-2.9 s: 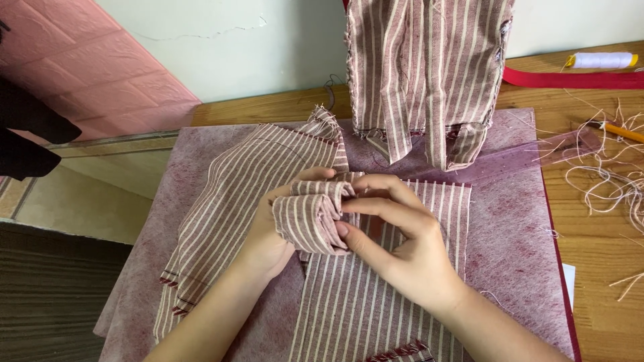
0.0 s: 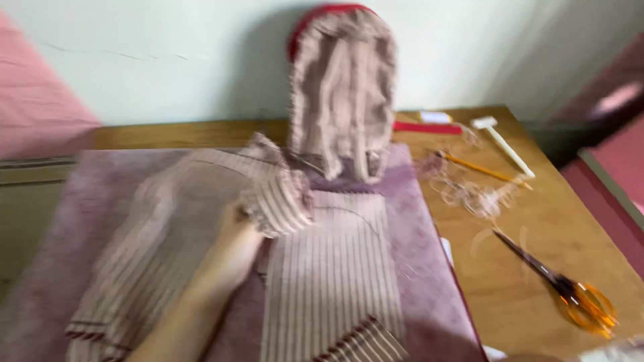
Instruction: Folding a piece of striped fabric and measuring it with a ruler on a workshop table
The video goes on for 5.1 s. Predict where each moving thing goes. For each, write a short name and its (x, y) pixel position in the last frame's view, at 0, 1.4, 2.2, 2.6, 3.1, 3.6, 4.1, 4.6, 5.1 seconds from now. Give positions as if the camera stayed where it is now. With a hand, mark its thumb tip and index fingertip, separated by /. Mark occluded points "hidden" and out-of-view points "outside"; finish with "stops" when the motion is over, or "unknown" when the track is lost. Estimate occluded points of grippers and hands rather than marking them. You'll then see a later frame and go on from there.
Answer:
rolled striped fabric strip: (279, 203) (297, 207) (306, 215) (309, 216) (309, 214) (310, 215) (310, 214) (311, 214) (300, 204)
left hand: (278, 201)/(280, 188) (299, 207)/(304, 193) (304, 220)/(317, 202) (308, 221)/(317, 204) (308, 219)/(315, 197) (311, 218)/(318, 201) (313, 218)/(320, 197) (307, 220)/(315, 200) (296, 212)/(299, 190)

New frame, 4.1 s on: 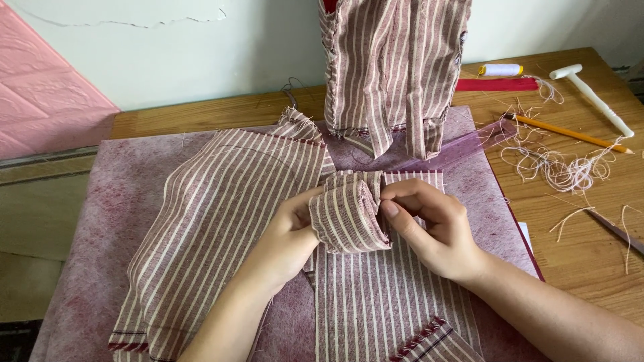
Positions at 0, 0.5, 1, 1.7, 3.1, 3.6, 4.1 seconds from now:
rolled striped fabric strip: (349, 212) (350, 212) (339, 202) (341, 201) (358, 218) (359, 223) (381, 199)
left hand: (354, 217)/(360, 192) (346, 219)/(353, 195) (333, 211)/(335, 185) (336, 209)/(339, 183) (351, 219)/(345, 219) (351, 225)/(349, 201) (353, 217)/(353, 198)
right hand: (388, 203)/(378, 201) (391, 208)/(382, 206) (391, 210)/(377, 202) (389, 208)/(375, 208) (378, 220)/(380, 208) (383, 226)/(372, 213) (393, 205)/(381, 197)

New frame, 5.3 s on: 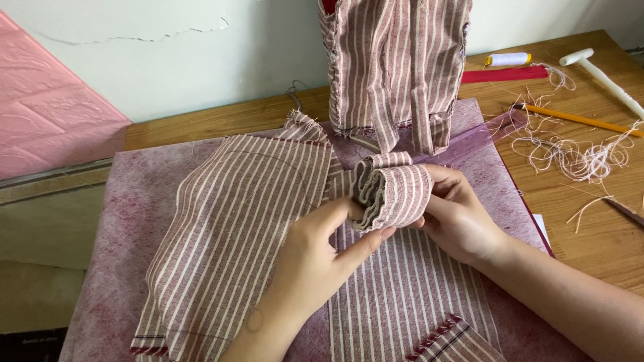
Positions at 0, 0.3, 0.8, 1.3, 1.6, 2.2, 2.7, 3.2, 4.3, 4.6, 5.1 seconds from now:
rolled striped fabric strip: (391, 193) (392, 189) (390, 188) (390, 191) (388, 195) (367, 210) (346, 200) (362, 209) (367, 219) stops
left hand: (388, 237)/(372, 220) (379, 230)/(361, 203) (364, 216)/(348, 183) (361, 217)/(352, 183) (359, 217)/(352, 191) (355, 216)/(356, 197) (338, 196)/(343, 168) (353, 215)/(355, 190) (373, 232)/(379, 202) (372, 229)/(375, 188) (367, 228)/(374, 192)
right hand: (402, 197)/(400, 202) (404, 196)/(403, 202) (403, 196)/(399, 201) (402, 199)/(401, 202) (399, 202)/(396, 204) (391, 219)/(383, 208) (391, 210)/(385, 194) (393, 216)/(388, 198) (375, 225)/(381, 203) stops

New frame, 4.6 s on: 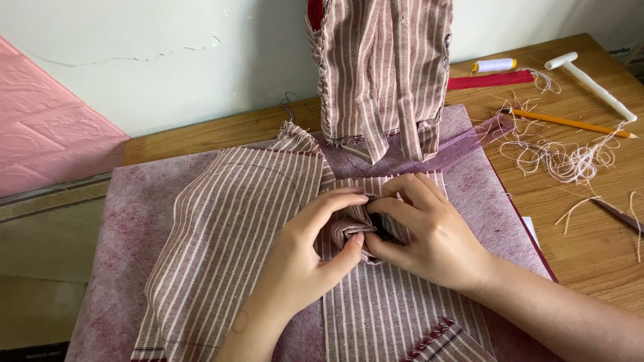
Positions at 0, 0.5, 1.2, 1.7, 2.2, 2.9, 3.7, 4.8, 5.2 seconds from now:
left hand: (362, 239)/(364, 199) (357, 238)/(363, 202) (356, 233)/(361, 208) (356, 231)/(361, 206) (367, 245)/(370, 218) (358, 236)/(360, 223) (349, 233)/(360, 228) (349, 233)/(349, 227) (331, 223)/(330, 211)
right hand: (366, 234)/(369, 208) (364, 238)/(370, 209) (364, 237)/(374, 226) (365, 234)/(376, 228) (366, 237)/(372, 227) (365, 240)/(364, 225) (367, 242)/(366, 230) (366, 251)/(363, 215) (366, 259)/(358, 190)

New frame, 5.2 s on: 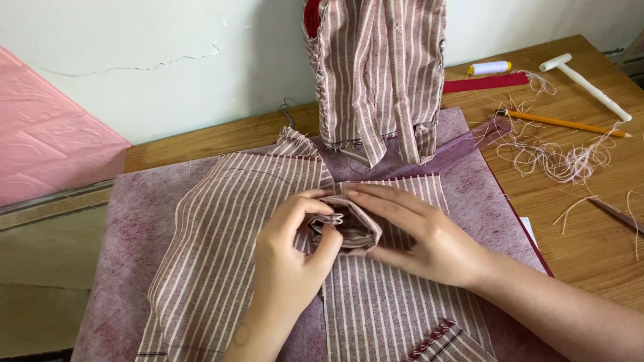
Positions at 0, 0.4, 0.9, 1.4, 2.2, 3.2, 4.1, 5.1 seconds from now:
rolled striped fabric strip: (346, 224) (353, 222) (347, 219) (344, 214) (341, 214) (369, 228) (376, 212) (370, 221)
left hand: (329, 226)/(328, 214) (332, 227)/(333, 224) (326, 223)/(324, 215) (324, 221)/(324, 213) (321, 219)/(321, 211) (362, 239)/(362, 220) (350, 231)/(347, 207) (343, 230)/(341, 209)
right hand: (364, 261)/(356, 193) (383, 239)/(356, 207) (369, 247)/(361, 200) (376, 227)/(369, 204) (370, 243)/(367, 198) (373, 238)/(366, 220) (390, 218)/(382, 198) (382, 230)/(371, 205)

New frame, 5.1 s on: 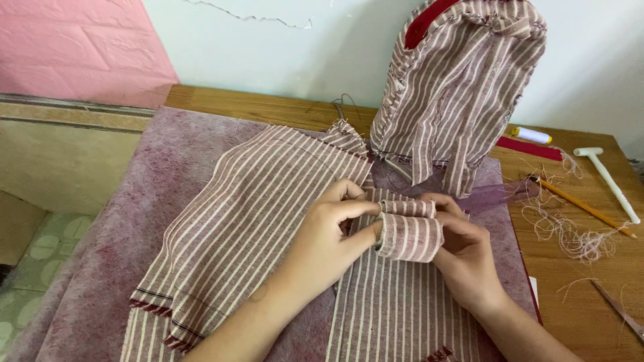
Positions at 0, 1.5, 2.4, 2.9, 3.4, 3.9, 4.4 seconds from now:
rolled striped fabric strip: (409, 230) (402, 230) (432, 252) (433, 245) (437, 246) (432, 268) (426, 276)
left hand: (384, 231)/(386, 210) (378, 234)/(379, 219) (438, 316)/(427, 202) (418, 274)/(423, 204) (433, 328)/(432, 199) (423, 317)/(439, 222) (425, 306)/(440, 230)
right hand: (413, 243)/(412, 216) (414, 238)/(407, 220) (440, 250)/(413, 215) stops

